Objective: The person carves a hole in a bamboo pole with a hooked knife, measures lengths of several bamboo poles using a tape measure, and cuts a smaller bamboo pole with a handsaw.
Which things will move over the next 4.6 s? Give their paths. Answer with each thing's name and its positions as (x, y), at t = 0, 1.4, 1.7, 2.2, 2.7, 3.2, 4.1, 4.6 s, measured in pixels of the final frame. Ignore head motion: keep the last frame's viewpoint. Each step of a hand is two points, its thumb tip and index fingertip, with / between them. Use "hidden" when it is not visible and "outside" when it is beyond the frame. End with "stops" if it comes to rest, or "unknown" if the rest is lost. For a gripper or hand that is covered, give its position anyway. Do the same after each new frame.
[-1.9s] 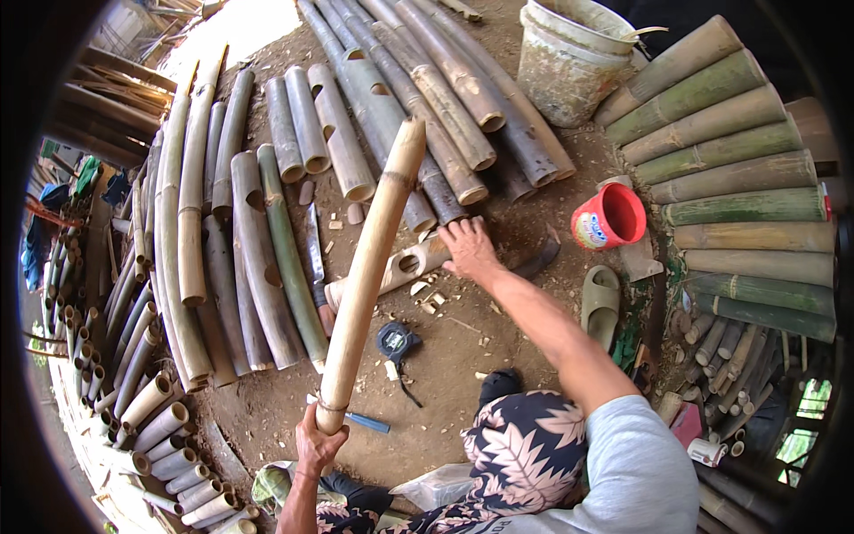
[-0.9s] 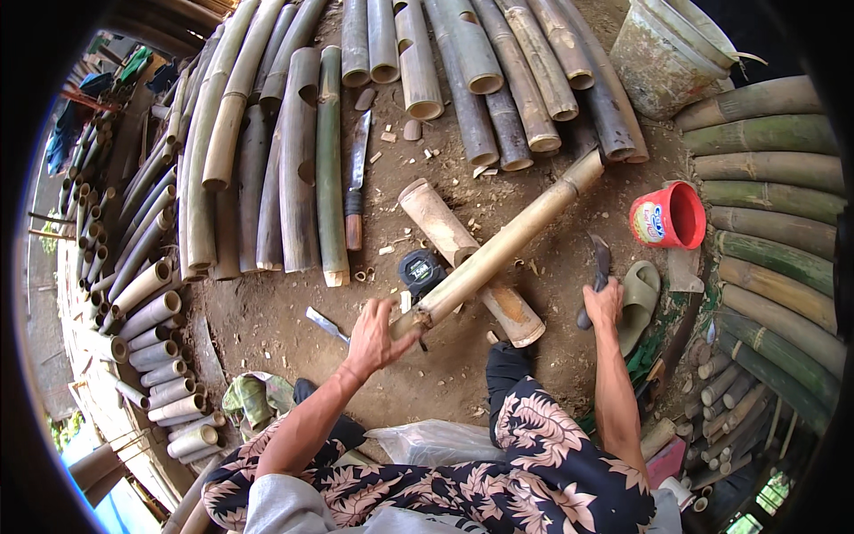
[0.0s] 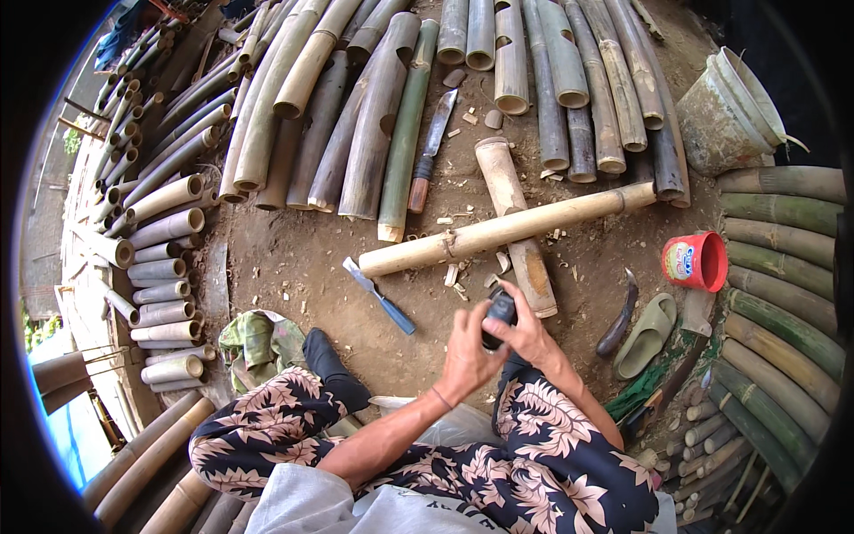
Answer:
slim pale bamboo pole: (507, 230) (495, 227) (497, 226) (499, 225) (501, 226) (514, 228) (493, 228) (460, 236)
black tape measure with green tape: (498, 318) (546, 230) (546, 232) (545, 232) (544, 235) (559, 369) (555, 442) (555, 442)
handsaw with a wood and black handle: (678, 367) (678, 367) (678, 367) (678, 367) (678, 367) (678, 367) (676, 377) (714, 403)
left hand: (503, 340)/(479, 301) (364, 274)/(357, 271) (450, 225)/(437, 215) (462, 239)/(459, 245) (474, 245)/(468, 241) (449, 241)/(465, 242) (428, 273)/(414, 252) (426, 259)/(423, 212)
right hand: (491, 322)/(506, 282) (547, 238)/(539, 211) (547, 239)/(539, 213) (545, 239)/(537, 213) (547, 246)/(537, 218) (546, 373)/(572, 350) (620, 425)/(652, 403) (662, 452)/(686, 447)

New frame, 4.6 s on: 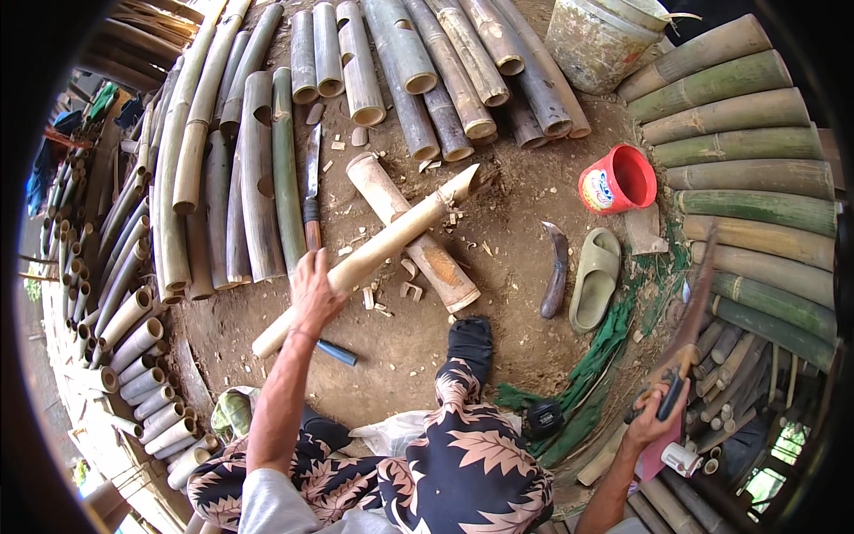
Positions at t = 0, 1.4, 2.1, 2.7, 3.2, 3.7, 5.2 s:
slim pale bamboo pole: (370, 256) (365, 272) (372, 274) (364, 272) stops
black tape measure with green tape: (542, 419) (542, 419) (542, 419) (542, 419) (552, 378) (449, 351) (481, 196)
handsaw with a wood and black handle: (690, 327) (467, 252) (439, 220) (548, 248) (529, 251) stops
left hand: (344, 290)/(323, 250) (424, 219)/(385, 217) (426, 221)/(387, 218) (435, 330)/(428, 322) (506, 361)/(508, 352) (430, 341)/(424, 334) (254, 369)/(258, 370)
right hand: (656, 393)/(683, 379) (524, 348)/(525, 308) (497, 317)/(502, 276) (541, 345)/(543, 312) (529, 391)/(556, 358) (446, 349)/(436, 326) (497, 212)/(482, 179)

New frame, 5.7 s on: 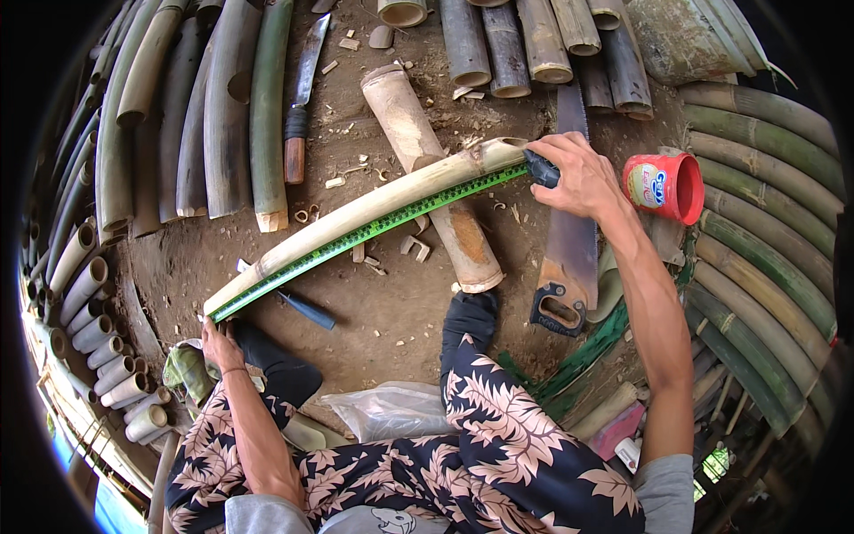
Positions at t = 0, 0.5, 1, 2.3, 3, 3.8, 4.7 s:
black tape measure with green tape: (540, 168) (539, 166) (539, 167) (515, 368) stops
handsaw with a wood and black handle: (570, 238) (570, 238) (570, 238) (567, 219) (517, 229) (480, 200) (477, 184)
left hand: (203, 316)/(208, 313) (202, 315)/(206, 312) (198, 314)/(204, 311) (457, 192)/(440, 148) (451, 161)/(409, 158) (453, 166)/(409, 160) (431, 157)/(413, 160)
right hand: (543, 185)/(535, 146) (541, 183)/(533, 145) (542, 185)/(536, 145) (543, 322)/(553, 290) (555, 351)/(579, 311) (521, 310)/(537, 267) (515, 299)/(532, 254)

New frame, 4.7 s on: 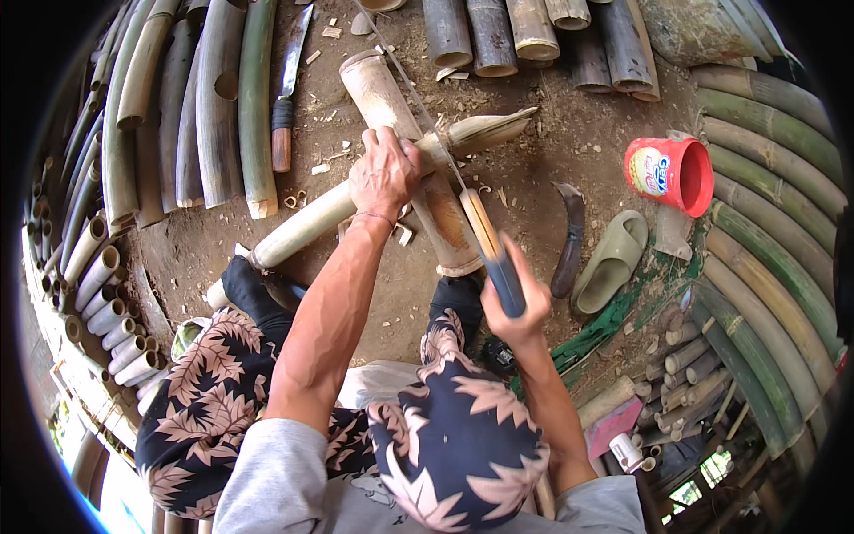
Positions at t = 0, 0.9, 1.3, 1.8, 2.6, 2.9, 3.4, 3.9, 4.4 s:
slim pale bamboo pole: (350, 199) (343, 195) (348, 191) (337, 197) (344, 191) (340, 194) (341, 196) (347, 218) (430, 190)
handsaw with a wood and black handle: (452, 168) (461, 196) (451, 168) (474, 231) (444, 153) (467, 207) (446, 156) (444, 176) (456, 188)
left hand: (405, 143)/(389, 146) (394, 144)/(379, 146) (399, 138)/(383, 140) (384, 137)/(370, 141) (392, 143)/(379, 146) (391, 139)/(377, 143) (392, 138)/(380, 141) (404, 160)/(391, 163) (526, 134)/(492, 92)
right hand: (489, 287)/(505, 240) (503, 315)/(518, 268) (488, 281)/(504, 231) (515, 349)/(532, 304) (480, 264)/(494, 219) (508, 316)/(521, 278) (483, 260)/(494, 219) (480, 277)/(496, 233) (485, 273)/(500, 221)

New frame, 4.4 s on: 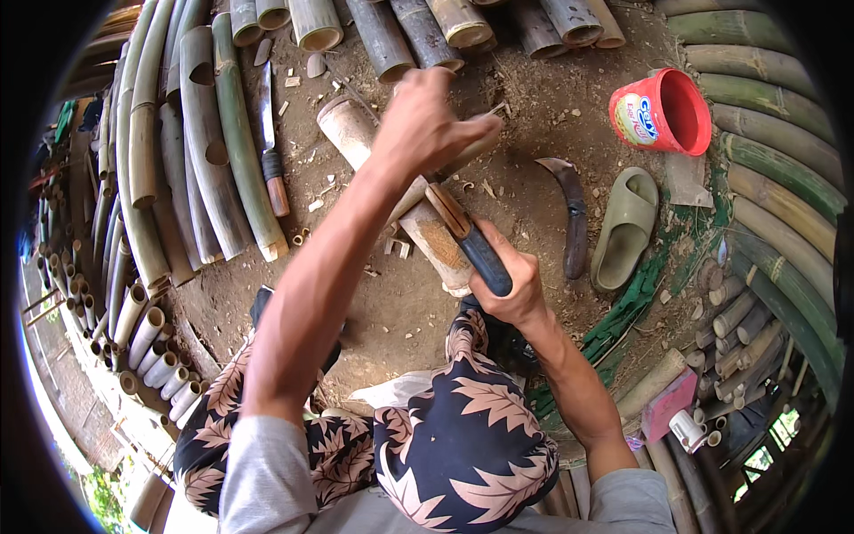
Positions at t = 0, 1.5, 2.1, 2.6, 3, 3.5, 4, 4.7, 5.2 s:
slim pale bamboo pole: (404, 200) (399, 204) (408, 201) (405, 200) (406, 204) (401, 206) (410, 198) (384, 210) (366, 198)
handsaw with a wood and black handle: (435, 191) (464, 230) (431, 183) (441, 200) (430, 180) (434, 189) (444, 197) (504, 262) (500, 249)
left hand: (488, 120)/(446, 90) (478, 159)/(461, 151) (479, 161)/(467, 152) (481, 152)/(457, 148) (481, 162)/(467, 151) (476, 162)/(461, 151) (477, 160)/(464, 146) (467, 153)/(440, 135) (449, 134)/(423, 137)
right hand: (479, 268)/(479, 214) (522, 328)/(526, 284) (480, 271)/(487, 223) (501, 298)/(505, 250) (479, 263)/(482, 214) (492, 283)/(495, 236) (504, 287)/(506, 242) (575, 375)/(579, 333) (581, 367)/(583, 320)

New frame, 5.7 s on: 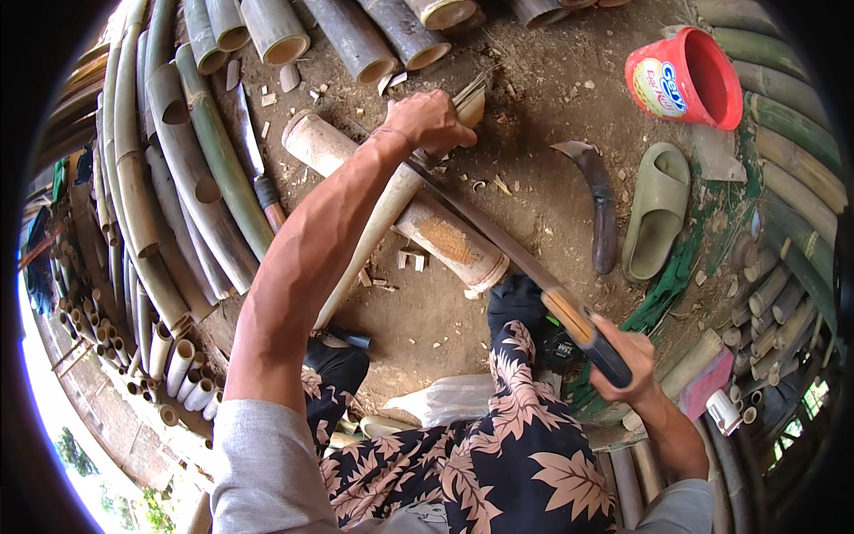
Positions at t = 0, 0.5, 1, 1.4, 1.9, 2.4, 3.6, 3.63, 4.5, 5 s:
slim pale bamboo pole: (378, 223) (380, 219) (354, 244) (354, 244) (352, 246) (351, 248) (253, 326) (249, 337) (326, 226) (333, 240)
black tape measure with green tape: (560, 350) (560, 350) (560, 350) (560, 350) (560, 350) (560, 350) hidden hidden hidden (546, 289)
handsaw with a wood and black handle: (514, 251) (517, 254) (468, 225) (465, 230) (454, 177) (467, 165) stops
short bamboo offcut with a jagged tip: hidden hidden (453, 117) (473, 141) (489, 95) (570, 118) hidden hidden hidden hidden
left hand: (465, 141)/(440, 139) (468, 141)/(444, 145) (450, 143)/(436, 96) (466, 167)/(482, 138) (512, 74)/(514, 78) (445, 235)/(393, 197) (303, 419)/(247, 346) (296, 430)/(236, 350) (377, 187)/(339, 150) (543, 326)/(540, 266)
right hand: (598, 355)/(598, 309) (602, 365)/(604, 318) (566, 328)/(562, 281) (553, 342)/(552, 291) (520, 275)/(516, 237) (607, 180)/(575, 161) (289, 329)/(308, 329) (296, 337)/(313, 337) (557, 332)/(563, 300) (536, 350)/(567, 269)

